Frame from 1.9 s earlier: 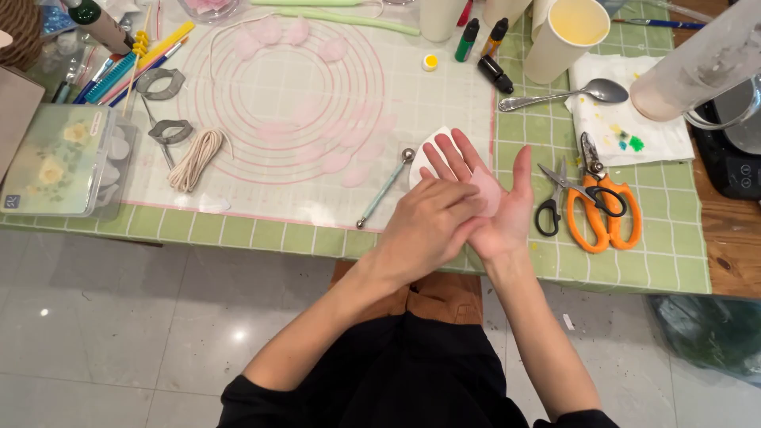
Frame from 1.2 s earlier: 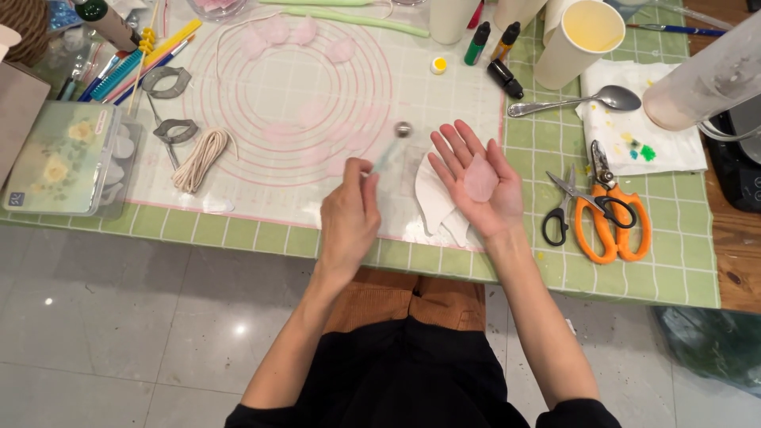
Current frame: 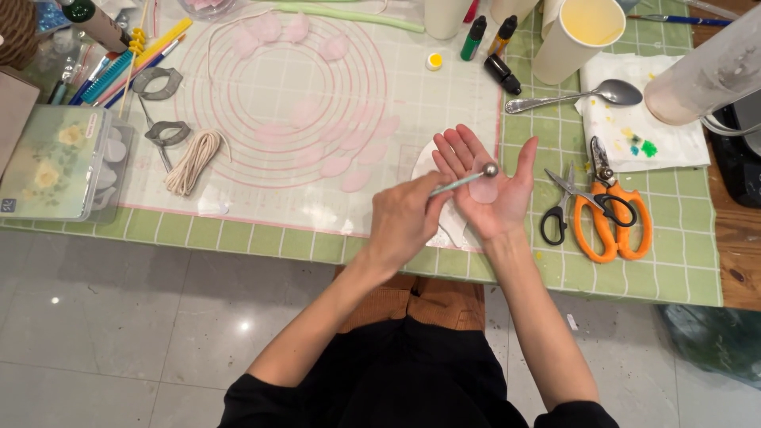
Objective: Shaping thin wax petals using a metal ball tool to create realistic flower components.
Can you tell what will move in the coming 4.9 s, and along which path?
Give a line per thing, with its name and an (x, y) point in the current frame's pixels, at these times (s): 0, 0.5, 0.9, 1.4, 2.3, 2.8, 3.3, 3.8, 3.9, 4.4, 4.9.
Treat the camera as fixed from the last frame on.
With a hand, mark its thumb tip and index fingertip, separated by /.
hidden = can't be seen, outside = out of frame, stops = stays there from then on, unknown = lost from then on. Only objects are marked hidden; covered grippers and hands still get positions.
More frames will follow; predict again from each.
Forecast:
metal ball tool with teal handle: (446, 188) (444, 181) (448, 187) (432, 185) (437, 198) (464, 219) (459, 217) (391, 197) (385, 206) stops
pink wax petal: (483, 188) (482, 186) (483, 188) (483, 189) (489, 186) (493, 179) (494, 183) (479, 186) (474, 190) (428, 178) (426, 181)
left hand: (449, 192)/(448, 180) (446, 185)/(442, 184) (450, 192)/(443, 189) (433, 187)/(423, 189) (439, 203)/(428, 206) (447, 235)/(455, 228) (462, 224)/(454, 224) (397, 199)/(386, 194) (409, 202)/(392, 187) (417, 169)/(407, 168) (410, 177)/(418, 169)
right hand: (543, 138)/(459, 128) (544, 142)/(464, 132) (545, 142)/(464, 131) (542, 142)/(464, 136) (545, 138)/(470, 128) (549, 140)/(484, 121) (554, 142)/(482, 118) (541, 137)/(473, 104) (533, 138)/(464, 107) (432, 168)/(415, 165) (435, 183)/(416, 186)

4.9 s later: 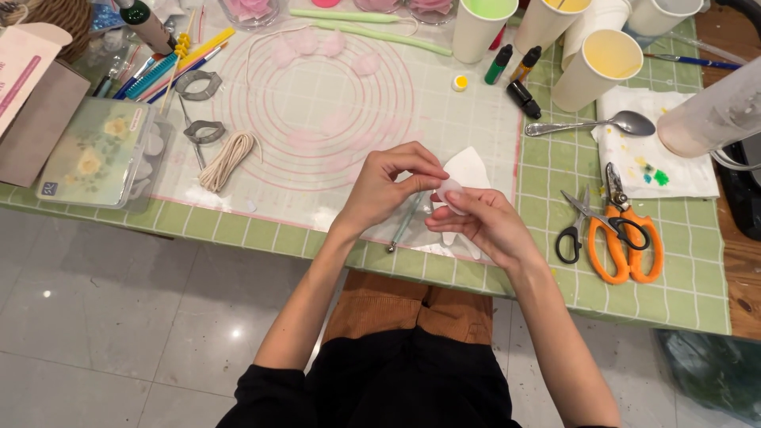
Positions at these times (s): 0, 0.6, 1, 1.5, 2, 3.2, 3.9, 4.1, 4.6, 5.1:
pink wax petal: (449, 190) (450, 187) (458, 178) (451, 173) (415, 156) (312, 75) stops
white leaf-shaped veiner mold top half: (466, 174) (466, 174) (466, 174) (466, 174) (466, 174) (466, 174) (498, 166) (484, 172) (482, 179) (486, 184)
left hand: (436, 185)/(444, 177) (436, 179)/(440, 173) (435, 165)/(440, 144) (442, 174)/(438, 177) (400, 147)/(403, 150) (319, 108)/(315, 107) (463, 233)/(465, 228) (461, 239)/(464, 229) (471, 244)/(463, 233) (454, 219)/(460, 202)
right hand: (456, 193)/(437, 196) (455, 193)/(436, 193) (464, 185)/(449, 179) (460, 184)/(463, 167) (448, 186)/(449, 166) (442, 253)/(444, 211) (532, 164)/(506, 167) (505, 184)/(487, 183) (500, 199)/(484, 193) (492, 227)/(482, 211)

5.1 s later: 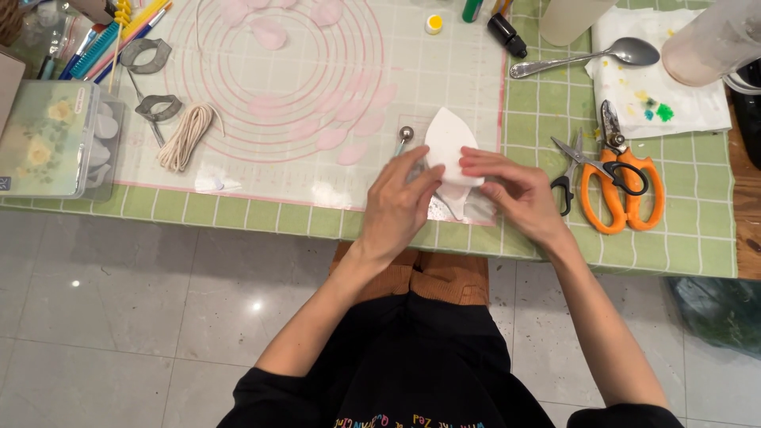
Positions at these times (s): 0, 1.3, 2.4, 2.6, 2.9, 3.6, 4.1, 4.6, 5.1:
white leaf-shaped veiner mold bottom half: (453, 196) hidden (457, 191) (456, 189) (453, 186) stops
left hand: (436, 185)/(441, 166) (444, 213)/(447, 205) (444, 195)/(451, 182) (438, 187)/(450, 182) (445, 191)/(448, 179) (457, 197)/(446, 173) (432, 180)/(447, 169) (429, 182)/(435, 161) (422, 176)/(428, 175)
right hand: (478, 190)/(467, 173) (473, 223)/(462, 195) (463, 203)/(464, 181) (465, 208)/(461, 174) (467, 188)/(462, 174) (464, 182)/(460, 171) (457, 195)/(463, 158) (473, 172)/(462, 161) (472, 171)/(461, 159)

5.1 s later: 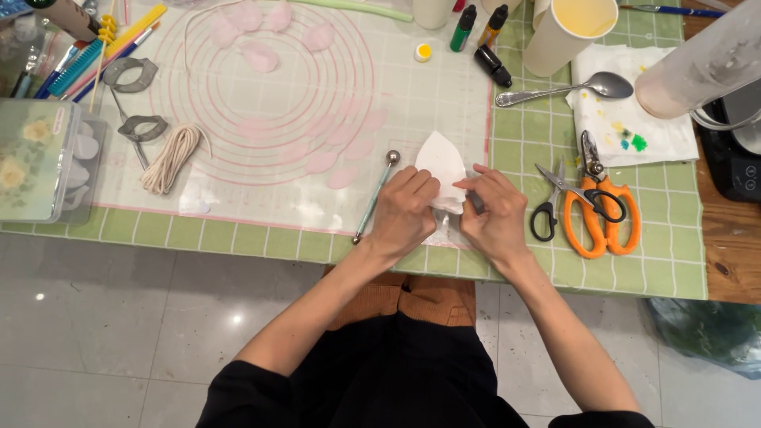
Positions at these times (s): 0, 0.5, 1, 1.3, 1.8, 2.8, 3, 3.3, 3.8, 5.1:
white leaf-shaped veiner mold top half: (442, 172) (445, 168) (444, 168) (449, 169) (448, 169) (449, 167) (448, 168) (450, 168) (453, 174) (460, 179)
white leaf-shaped veiner mold bottom half: (447, 206) (449, 197) (448, 196) (453, 198) (453, 200) (450, 194) (448, 195) (449, 192) (453, 207) (445, 243)
left hand: (420, 199)/(426, 198) (422, 197)/(436, 189) (428, 190)/(433, 182) (425, 195)/(444, 172) (432, 192)/(446, 176) (424, 186)/(436, 179) (422, 188)/(435, 180) (434, 187)/(437, 178) (444, 202)/(439, 184) (465, 210)/(458, 202)
right hand: (469, 195)/(458, 183) (467, 196)/(461, 184) (465, 186)/(457, 177) (473, 190)/(460, 176) (462, 198)/(456, 173) (480, 187)/(463, 166) (478, 185)/(462, 167) (480, 185)/(462, 168) (482, 188)/(465, 175) (500, 208)/(459, 209)

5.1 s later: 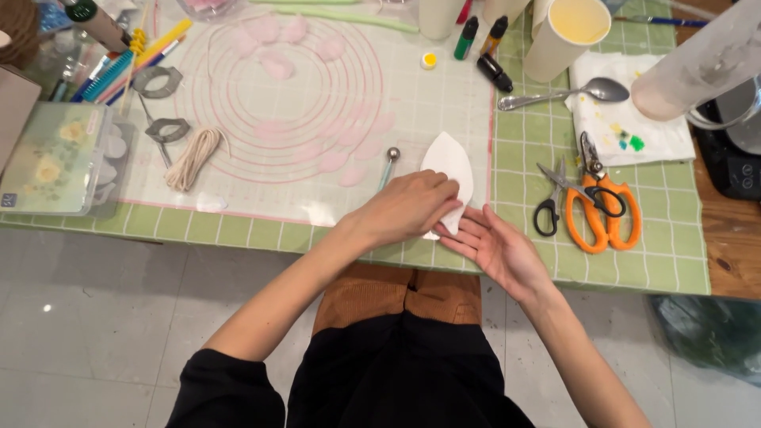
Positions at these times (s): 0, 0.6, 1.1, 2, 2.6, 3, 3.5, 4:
pink wax petal: hidden (448, 197) (448, 197) (449, 196) (442, 166) (459, 160) (472, 157) (466, 170)
white leaf-shaped veiner mold top half: (448, 174) (448, 160) (441, 117) (453, 128) stops
white leaf-shaped veiner mold bottom half: (433, 232) (447, 196) (447, 181) (449, 191) (443, 202) stops
left hand: (455, 205)/(449, 198) (452, 172)/(442, 171) (458, 91)/(449, 98) (449, 215)/(446, 198) (418, 153)/(433, 160) (449, 152)/(446, 142) (456, 167)/(456, 155) (455, 168)/(455, 165)
right hand: (489, 204)/(451, 206) (476, 211)/(450, 210) (462, 224)/(450, 206) (461, 227)/(451, 207) (488, 212)/(477, 219) (465, 169)/(453, 161) (472, 176)/(465, 161) (471, 183)/(465, 170)

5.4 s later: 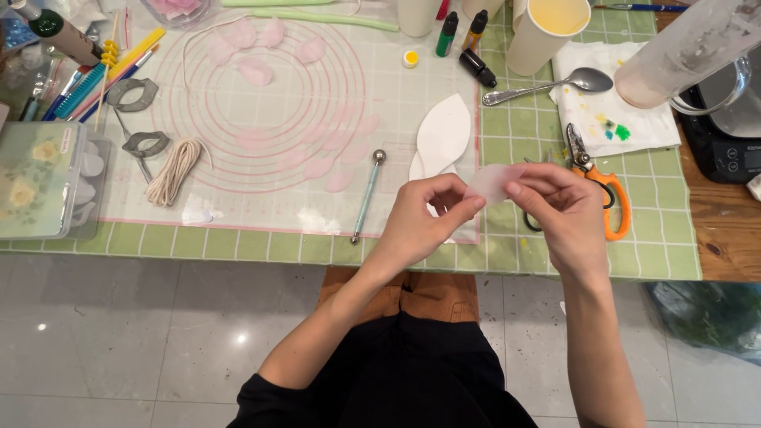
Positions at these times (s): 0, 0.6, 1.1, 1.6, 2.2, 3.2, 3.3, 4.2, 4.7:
pink wax petal: (491, 183) (488, 191) (487, 185) (481, 167) (486, 196) (491, 197) (490, 196) (475, 182) (474, 185)
left hand: (480, 204)/(475, 208) (479, 211)/(470, 214) (476, 206)/(468, 212) (478, 179)/(476, 174) (475, 184)/(477, 146) (471, 172)/(480, 185) (462, 161)/(478, 166) (461, 181)/(466, 178) (458, 181)/(462, 181)
right hand: (514, 190)/(514, 169) (510, 182)/(508, 177) (519, 175)/(509, 165) (517, 169)/(506, 149) (557, 168)/(475, 134) (479, 204)/(476, 147) (478, 201)/(480, 140) (478, 184)/(476, 156) (473, 186)/(473, 157)

